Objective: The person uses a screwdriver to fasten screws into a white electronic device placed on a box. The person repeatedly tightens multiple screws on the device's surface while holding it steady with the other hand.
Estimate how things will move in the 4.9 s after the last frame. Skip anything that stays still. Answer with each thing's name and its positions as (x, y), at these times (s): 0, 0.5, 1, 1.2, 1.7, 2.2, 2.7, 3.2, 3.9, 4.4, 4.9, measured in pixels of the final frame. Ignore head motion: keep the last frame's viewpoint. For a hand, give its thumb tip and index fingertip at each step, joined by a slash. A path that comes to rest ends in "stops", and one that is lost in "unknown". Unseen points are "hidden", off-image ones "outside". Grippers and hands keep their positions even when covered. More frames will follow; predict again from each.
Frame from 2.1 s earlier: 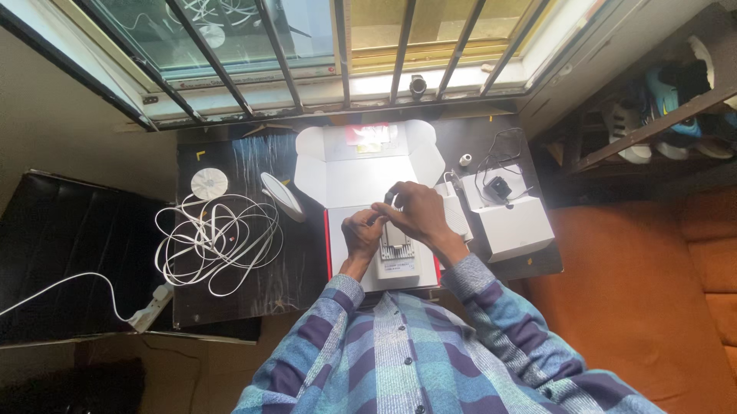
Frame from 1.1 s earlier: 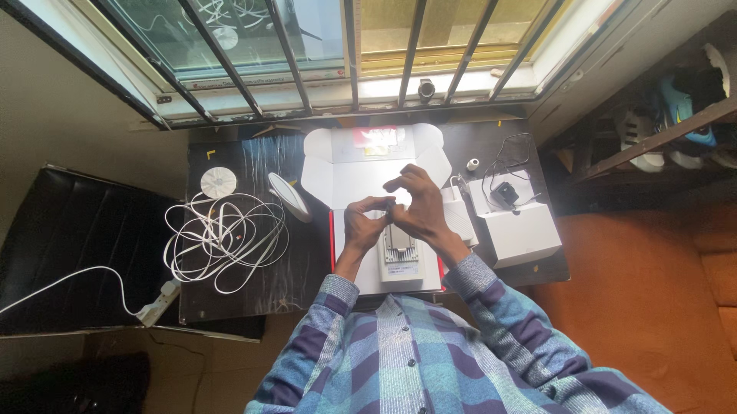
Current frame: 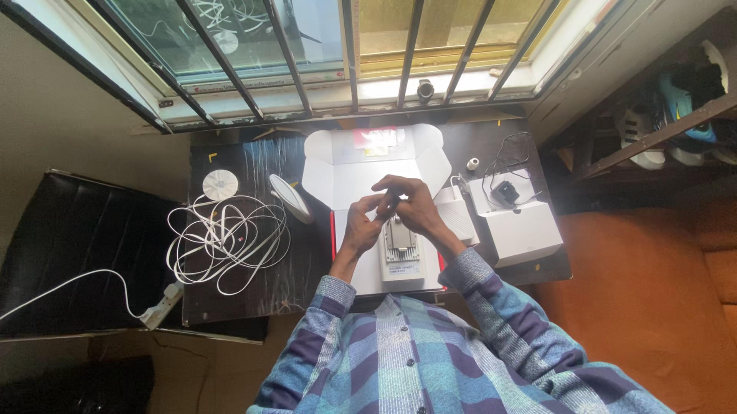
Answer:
black-handled screwdriver: (390, 207) (387, 210) (388, 208) (388, 207) (386, 207) (389, 205) (387, 208) (388, 206) (390, 205) (377, 201) (360, 212)
left hand: (394, 209)/(396, 196) (391, 209)/(383, 200) (390, 214)/(385, 193) (389, 212)/(390, 198) (393, 212)/(382, 203) (386, 212)/(382, 183) (393, 212)/(385, 203) (388, 213)/(385, 198) (388, 216)/(385, 201) (384, 207)/(380, 200) (368, 217)/(361, 215)
right hand: (391, 205)/(374, 191) (373, 206)/(389, 200) (390, 200)/(383, 182) (390, 202)/(378, 188) (374, 206)/(390, 198) (393, 197)/(382, 189) (381, 204)/(389, 196) (390, 206)/(378, 188) (392, 203)/(383, 187) (401, 214)/(390, 196) (393, 223)/(389, 218)

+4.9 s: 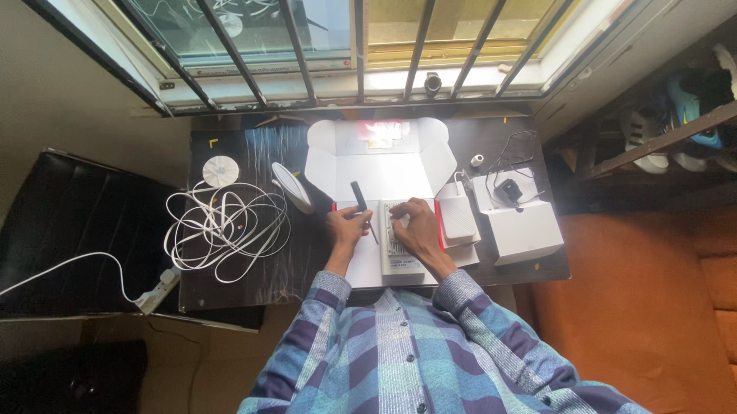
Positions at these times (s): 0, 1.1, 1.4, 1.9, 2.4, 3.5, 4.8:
black-handled screwdriver: (363, 207) (374, 217) stops
left hand: (370, 212)/(363, 209) (373, 228)/(366, 224) (381, 227)/(376, 223) (394, 225)/(390, 222) (421, 222)/(419, 221) (390, 218)/(389, 218) (371, 229)/(373, 222)
right hand: (396, 220)/(392, 214) (389, 218)/(391, 216) (389, 221)/(391, 216) (413, 208)/(417, 207) (473, 210)/(475, 213) (424, 228)/(424, 213) (388, 245)/(383, 199)

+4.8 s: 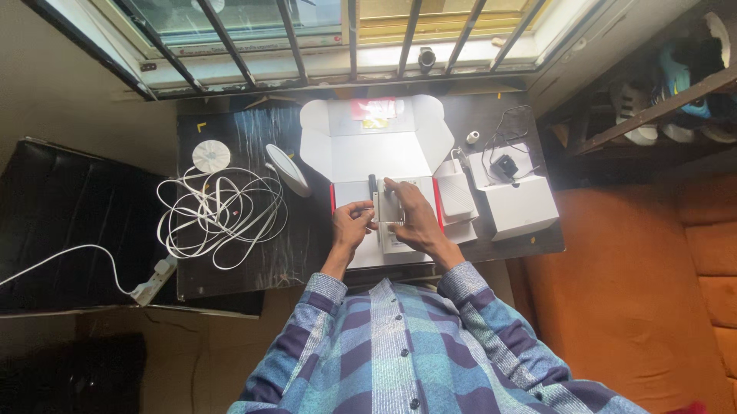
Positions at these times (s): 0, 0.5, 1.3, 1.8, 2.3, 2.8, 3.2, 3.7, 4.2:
metal mounting bracket: (393, 207) (377, 203) (445, 189) (457, 148) (453, 137) (459, 134) stops
left hand: (373, 210)/(374, 204) (361, 212)/(361, 206) (422, 197)/(422, 190) (432, 191)/(428, 185) (422, 194)/(418, 187) (417, 192)/(413, 185) (386, 207)/(380, 204) (392, 225)/(377, 215) (372, 201)/(364, 204)
right hand: (392, 225)/(386, 179) (396, 210)/(399, 202) (460, 201)/(456, 202) (468, 154)/(464, 155) (463, 145)/(460, 145) (474, 151)/(466, 148) (429, 192)/(429, 190) (410, 219)/(421, 211) (429, 208)/(431, 205)

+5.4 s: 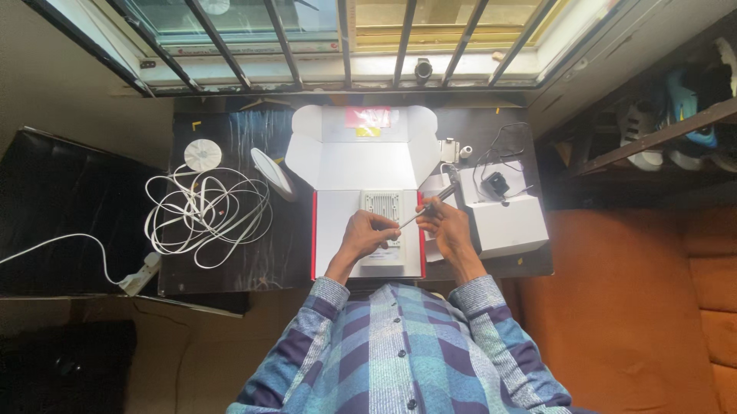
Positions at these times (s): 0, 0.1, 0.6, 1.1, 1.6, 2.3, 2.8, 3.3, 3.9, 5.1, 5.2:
black-handled screwdriver: (427, 207) (427, 205) (419, 199) (419, 184) (412, 184) (406, 184) (404, 189) stops
left hand: (399, 232)/(396, 228) (400, 230)/(398, 226) (396, 220)/(393, 214) (395, 207)/(393, 194) (395, 206)/(395, 191) (401, 198)/(397, 197) (399, 205)/(392, 190) (404, 222)/(390, 192) stops
right hand: (436, 198)/(424, 202) (431, 198)/(421, 205) (416, 197)/(414, 196) (417, 181)/(418, 178) (409, 185)/(415, 182) (395, 187)/(408, 179) (403, 180)/(416, 181) (402, 185)/(417, 187) (403, 191)/(415, 187) stops

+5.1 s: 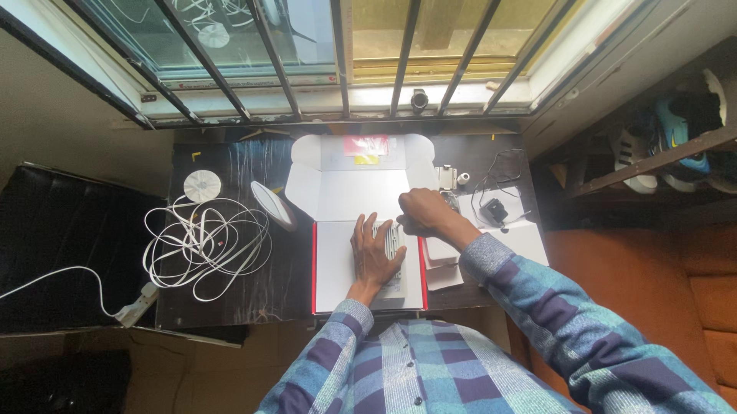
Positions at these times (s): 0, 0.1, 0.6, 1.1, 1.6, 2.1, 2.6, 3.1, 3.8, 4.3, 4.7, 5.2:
right hand: (402, 220)/(415, 214) (404, 222)/(414, 216) (390, 219)/(408, 214) (400, 217)/(411, 214) (407, 216)/(406, 211) (407, 224)/(406, 205) (404, 216)/(394, 192) (396, 209)/(403, 193) (399, 210)/(405, 194) (401, 211)/(409, 194) (397, 215)/(405, 187) (395, 214)/(402, 186)

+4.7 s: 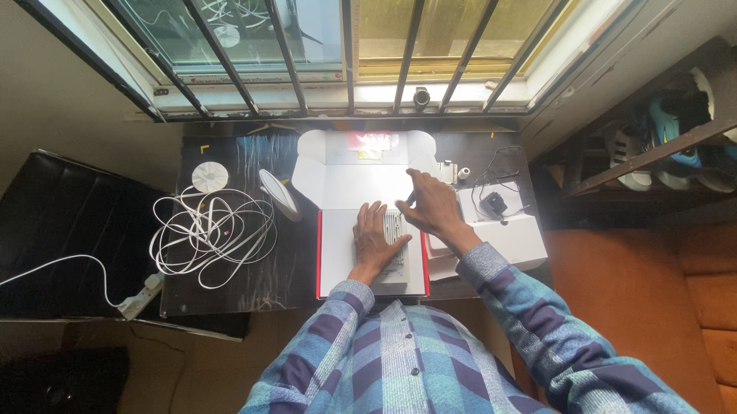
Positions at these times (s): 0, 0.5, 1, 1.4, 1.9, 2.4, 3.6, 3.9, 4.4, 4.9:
right hand: (402, 201)/(410, 174) (400, 200)/(407, 173) (407, 203)/(401, 169) (406, 197)/(407, 169) (404, 196)/(407, 172) (401, 197)/(410, 181) (404, 203)/(407, 173) (409, 199)/(408, 170) (400, 196)/(408, 184) (412, 211)/(394, 174)

